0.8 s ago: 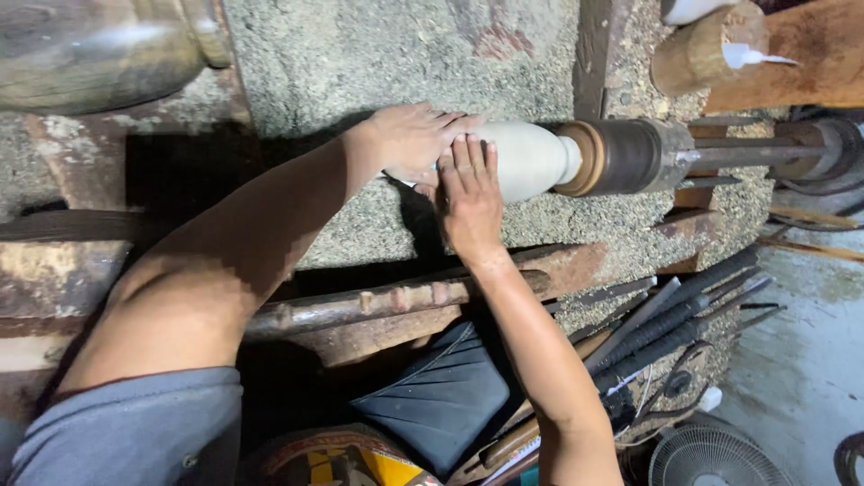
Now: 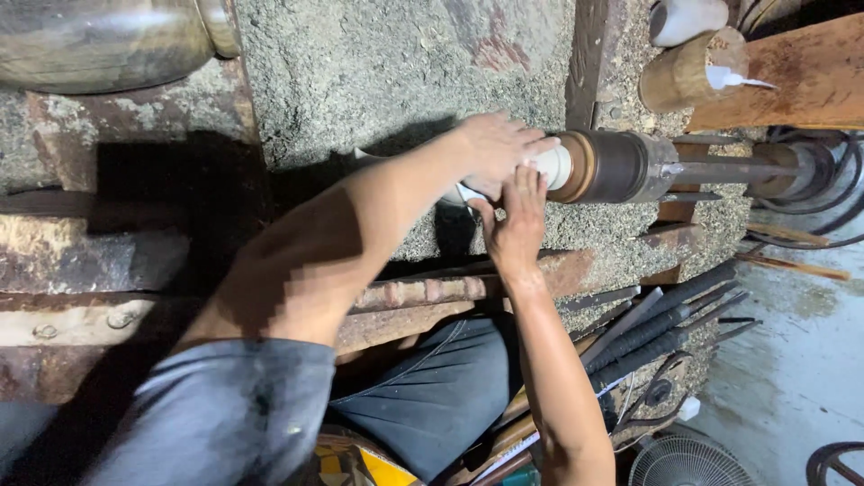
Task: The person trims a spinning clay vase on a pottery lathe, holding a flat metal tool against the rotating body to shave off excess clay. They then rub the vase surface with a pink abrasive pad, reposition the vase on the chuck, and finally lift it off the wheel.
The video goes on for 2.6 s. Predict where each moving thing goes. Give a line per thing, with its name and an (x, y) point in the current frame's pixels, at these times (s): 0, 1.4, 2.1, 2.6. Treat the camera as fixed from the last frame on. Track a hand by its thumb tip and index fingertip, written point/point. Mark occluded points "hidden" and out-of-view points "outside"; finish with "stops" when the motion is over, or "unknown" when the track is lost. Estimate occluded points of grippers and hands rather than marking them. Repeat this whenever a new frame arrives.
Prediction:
small abrasive sanding sheet: (471, 194) (472, 190) (399, 188) (439, 271)
left hand: (497, 190)/(554, 141) (503, 201)/(541, 120) (426, 190)/(485, 133) (421, 295)/(423, 276)
right hand: (469, 199)/(503, 176) (474, 201)/(505, 160) (416, 196)/(436, 159) (461, 284)/(446, 261)

